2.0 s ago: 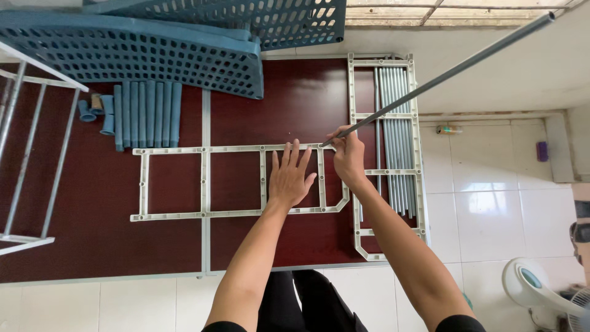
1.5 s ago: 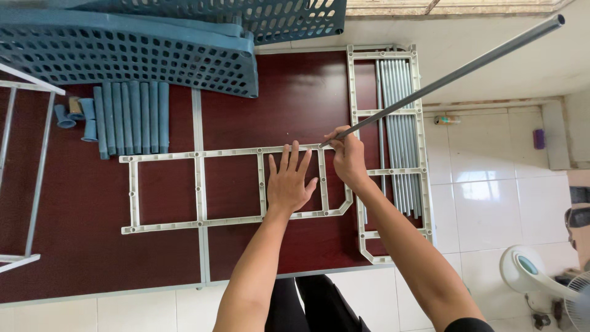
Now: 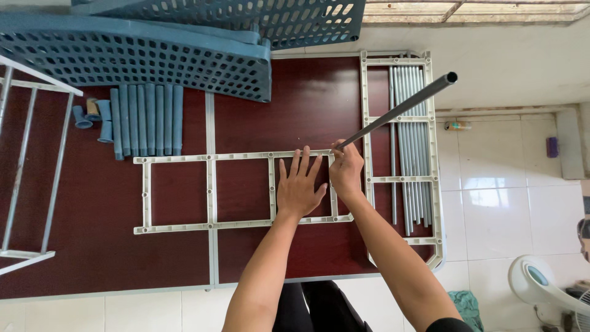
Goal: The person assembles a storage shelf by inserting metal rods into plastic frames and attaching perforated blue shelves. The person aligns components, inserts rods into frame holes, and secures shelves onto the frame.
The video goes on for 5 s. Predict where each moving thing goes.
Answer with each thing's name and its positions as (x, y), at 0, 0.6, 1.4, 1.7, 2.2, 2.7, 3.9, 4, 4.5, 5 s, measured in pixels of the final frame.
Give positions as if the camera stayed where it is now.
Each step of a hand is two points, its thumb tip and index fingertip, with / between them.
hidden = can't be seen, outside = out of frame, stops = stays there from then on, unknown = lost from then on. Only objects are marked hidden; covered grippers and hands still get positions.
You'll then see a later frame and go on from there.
gray metal rod: (395, 113) (385, 104) (371, 122) stops
white plastic ladder frame: (401, 161) (401, 161) (401, 161) (401, 161) (401, 164) (412, 169) (238, 171) (200, 170) (183, 117) (208, 97)
left hand: (326, 186)/(319, 155) (326, 186)/(320, 155) (329, 187)/(322, 157) (328, 187)/(322, 156) (370, 204)/(362, 179) (378, 212)/(369, 194) (139, 181)/(116, 166) (102, 172)/(81, 154) (106, 108)/(95, 98) (140, 80)/(134, 72)
right hand: (341, 153)/(337, 143) (337, 149)/(335, 145) (365, 170)/(368, 161) (400, 186)/(402, 176) (409, 192)/(397, 179) (417, 201)/(409, 188) (289, 181)/(305, 174) (250, 183)/(263, 170) (214, 106)/(218, 96) (225, 83)/(227, 70)

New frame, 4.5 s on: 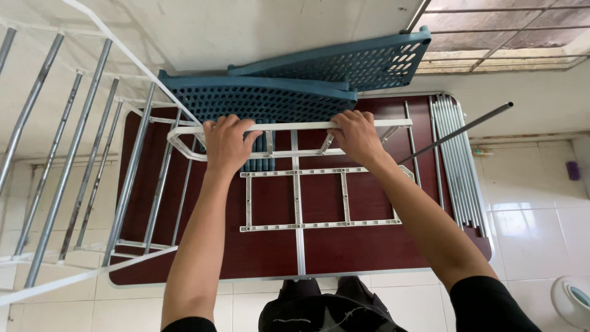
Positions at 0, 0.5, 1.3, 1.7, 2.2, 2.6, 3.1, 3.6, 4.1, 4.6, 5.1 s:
gray metal rod: (412, 148) (412, 148) (412, 148) (412, 148) (412, 148) (412, 148) (407, 164) (406, 162) (430, 126) (383, 113) (308, 130)
white plastic ladder frame: (290, 138) (301, 124) (299, 122) (295, 121) (290, 123) stops
left hand: (260, 132)/(252, 125) (267, 113)/(262, 107) (267, 111)/(260, 99) (273, 118)/(268, 98) (335, 161)/(336, 144) (393, 203)/(394, 188) (398, 230)/(398, 209) (399, 233)/(402, 212) (451, 212)/(442, 203) (418, 196)/(412, 194) (359, 163)/(355, 162)
right hand: (331, 130)/(334, 123) (329, 113)/(333, 105) (327, 111)/(330, 99) (325, 118)/(328, 105) (360, 169)/(358, 161) (416, 204)/(416, 198) (418, 224)/(422, 216) (421, 224)/(422, 217) (436, 220)/(439, 216) (408, 208)/(409, 192) (366, 180)/(371, 162)

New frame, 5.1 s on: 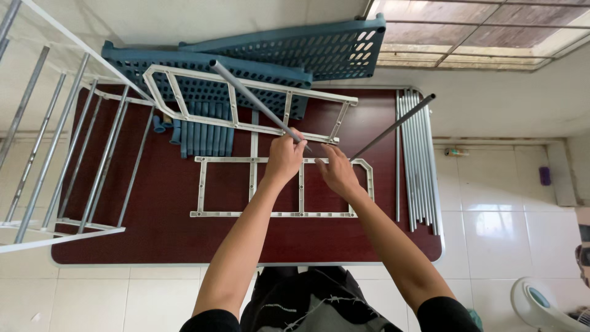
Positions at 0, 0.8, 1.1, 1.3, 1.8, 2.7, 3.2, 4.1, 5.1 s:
gray metal rod: (265, 110) (281, 141) (285, 133) (293, 135) (308, 132) (303, 126) (301, 120) (305, 117) (305, 117)
gray metal rod: (397, 157) (397, 157) (397, 157) (397, 157) (397, 157) (397, 157) (397, 157) (397, 157) (407, 117)
left hand: (306, 141)/(302, 140) (298, 150)/(295, 151) (299, 148)/(297, 148) (299, 149)/(298, 147) (301, 150)/(301, 147) (317, 127)/(306, 147) (316, 136)/(302, 149) (375, 184)/(373, 180) (385, 150)/(386, 141)
right hand: (318, 161)/(325, 144) (300, 179)/(304, 154) (300, 179)/(304, 156) (299, 179)/(302, 156) (298, 180)/(302, 159) (301, 176)/(305, 156) (305, 179)/(307, 164) (395, 187)/(405, 180) (357, 185)/(362, 181)

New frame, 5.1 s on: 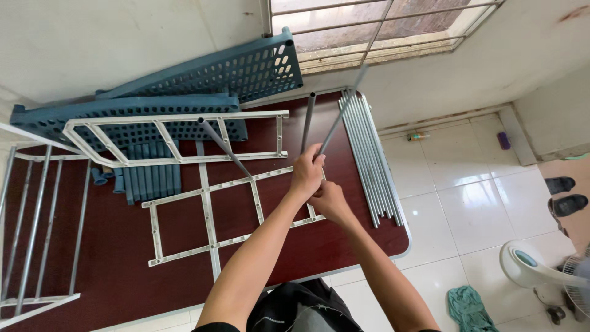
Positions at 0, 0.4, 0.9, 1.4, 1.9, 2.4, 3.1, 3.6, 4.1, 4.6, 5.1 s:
gray metal rod: (339, 118) (250, 186) (145, 213) (122, 219) (121, 219) (116, 218) (166, 158) (133, 154) (145, 169) (173, 165) (192, 162)
left hand: (323, 156)/(323, 146) (256, 188)/(253, 183) (195, 206)/(187, 198) (175, 206)/(170, 204) (171, 206)/(171, 206) (164, 205)/(162, 205) (134, 205)/(132, 201) (155, 187)/(149, 183) (165, 183)/(159, 184) (175, 182)/(171, 177) (182, 183)/(182, 179)
right hand: (307, 195)/(311, 190) (301, 179)/(300, 171) (215, 195)/(215, 188) (194, 201)/(190, 196) (190, 203)/(188, 199) (182, 202)/(181, 197) (169, 171)/(149, 154) (193, 183)/(187, 164) (209, 215)/(208, 188) stops

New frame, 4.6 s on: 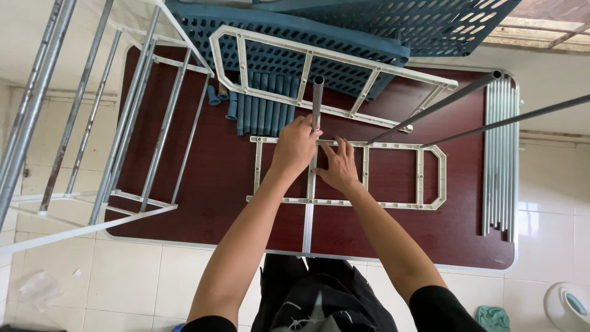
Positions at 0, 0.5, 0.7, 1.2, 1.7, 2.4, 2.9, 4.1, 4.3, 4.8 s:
gray metal rod: (316, 109) (338, 113) (344, 112) (334, 103) (328, 110) (327, 108) (333, 105) (331, 101) (334, 107) (334, 107)
left hand: (320, 130)/(318, 123) (327, 132)/(326, 129) (329, 134)/(328, 128) (327, 129)/(325, 125) (324, 131)/(322, 128) (347, 109)/(328, 134) (347, 113)/(327, 132) (330, 128)/(320, 110) (317, 146)/(305, 129) (336, 174)/(335, 174)
right hand: (314, 174)/(323, 142) (313, 175)/(322, 141) (315, 175)/(325, 142) (312, 172)/(322, 142) (312, 172)/(322, 142) (317, 172)/(322, 143) (316, 171)/(326, 148) (329, 173)/(331, 148) (338, 174)/(340, 152) (358, 186)/(361, 168)

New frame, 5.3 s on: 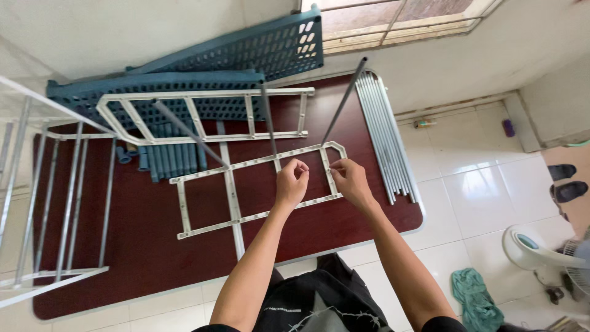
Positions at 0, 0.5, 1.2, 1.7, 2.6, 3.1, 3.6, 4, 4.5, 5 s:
gray metal rod: (373, 140) (373, 140) (371, 139) (363, 122) (246, 152) (209, 153) (189, 174) (142, 174) (129, 167) (128, 166)
left hand: (307, 171)/(305, 170) (364, 162)/(364, 161) (366, 166)/(364, 164) (367, 152)/(361, 146) (257, 186)/(258, 183) (227, 192)/(229, 189) (215, 171)/(207, 183) (176, 164)/(164, 184) (152, 158)/(137, 176) (150, 159)/(135, 176)
right hand: (333, 170)/(332, 166) (381, 165)/(385, 160) (375, 162)/(380, 165) (365, 163)/(367, 161) (268, 183)/(269, 172) (239, 205)/(236, 199) (227, 194)/(222, 187) (214, 202)/(215, 174) (194, 211)/(197, 177) (191, 211)/(192, 176)

